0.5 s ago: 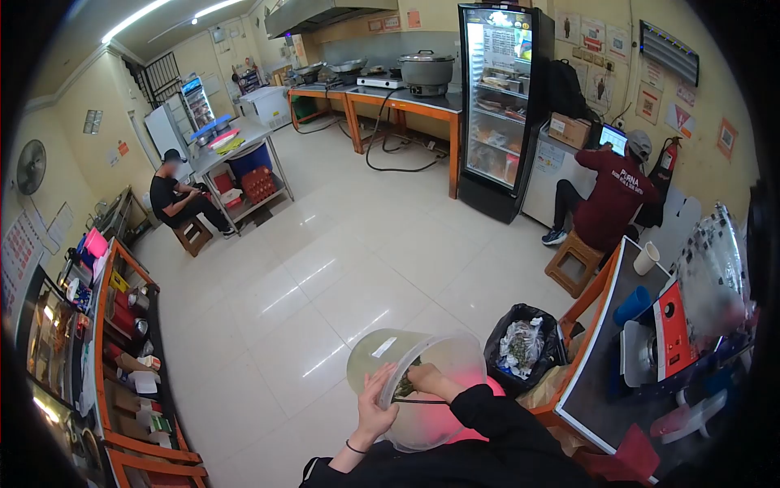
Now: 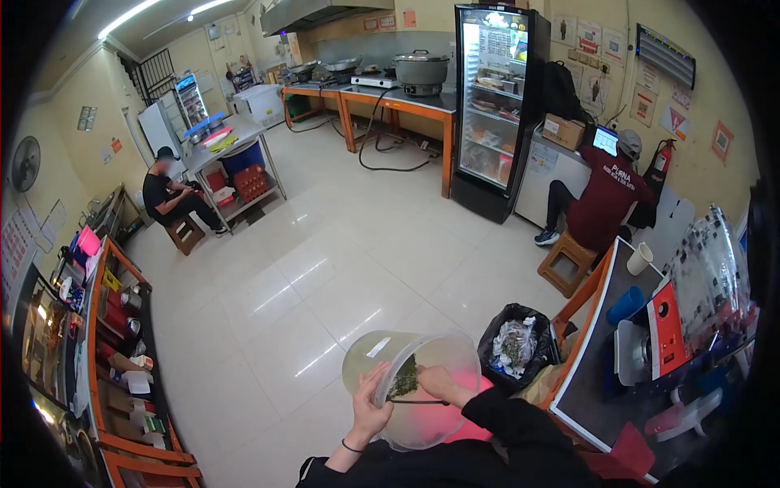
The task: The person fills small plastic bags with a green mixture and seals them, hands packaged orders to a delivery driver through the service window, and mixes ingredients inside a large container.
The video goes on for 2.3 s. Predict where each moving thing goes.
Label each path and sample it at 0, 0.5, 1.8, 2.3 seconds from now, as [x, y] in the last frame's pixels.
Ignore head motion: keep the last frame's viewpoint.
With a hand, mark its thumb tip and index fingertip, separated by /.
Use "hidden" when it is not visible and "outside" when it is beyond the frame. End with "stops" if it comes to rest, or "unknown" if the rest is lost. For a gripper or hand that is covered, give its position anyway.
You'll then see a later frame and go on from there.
left hand: [389, 401]/[390, 368] [376, 393]/[371, 363] [383, 400]/[379, 368] [384, 402]/[384, 368]
right hand: [422, 379]/[424, 379] [503, 347]/[504, 351] [406, 383]/[409, 381] [409, 383]/[412, 381]

